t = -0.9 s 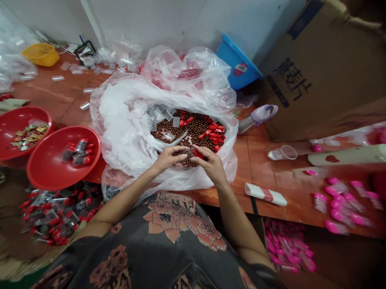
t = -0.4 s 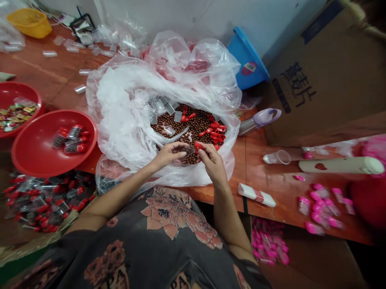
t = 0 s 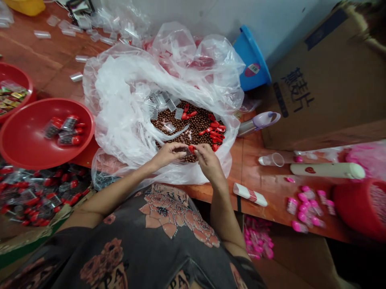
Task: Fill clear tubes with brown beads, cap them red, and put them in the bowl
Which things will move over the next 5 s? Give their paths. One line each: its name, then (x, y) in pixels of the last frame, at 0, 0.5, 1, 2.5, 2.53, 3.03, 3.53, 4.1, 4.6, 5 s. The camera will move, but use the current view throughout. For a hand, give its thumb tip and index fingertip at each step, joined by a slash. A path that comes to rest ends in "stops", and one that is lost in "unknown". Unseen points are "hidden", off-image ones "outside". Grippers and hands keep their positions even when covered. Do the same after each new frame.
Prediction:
clear tube with brown beads: (184, 149) (182, 149) (183, 145) (170, 158) (169, 159) hidden hidden hidden hidden hidden
red cap: (192, 149) (190, 147) (189, 145) (171, 149) (169, 150) hidden hidden hidden hidden hidden
clear plastic tube: hidden hidden hidden hidden hidden hidden hidden (195, 142) (206, 129) (207, 127)
red cap: hidden hidden hidden hidden hidden hidden (199, 150) (211, 149) (214, 151) (216, 147)
left hand: (186, 154)/(190, 148) (186, 153)/(189, 148) (187, 151)/(189, 142) (171, 140)/(179, 142) (170, 141)/(178, 141) (72, 112)/(70, 112) (176, 125)/(171, 124) (195, 144)/(196, 141) (208, 133)/(207, 129) (208, 131)/(208, 123)
right hand: (193, 152)/(188, 145) (181, 158)/(189, 146) (183, 157)/(188, 139) (163, 163)/(167, 144) (162, 163)/(165, 145) (169, 153)/(167, 144) (197, 152)/(199, 150) (206, 152)/(209, 151) (209, 154)/(219, 147) (212, 148)/(213, 144)

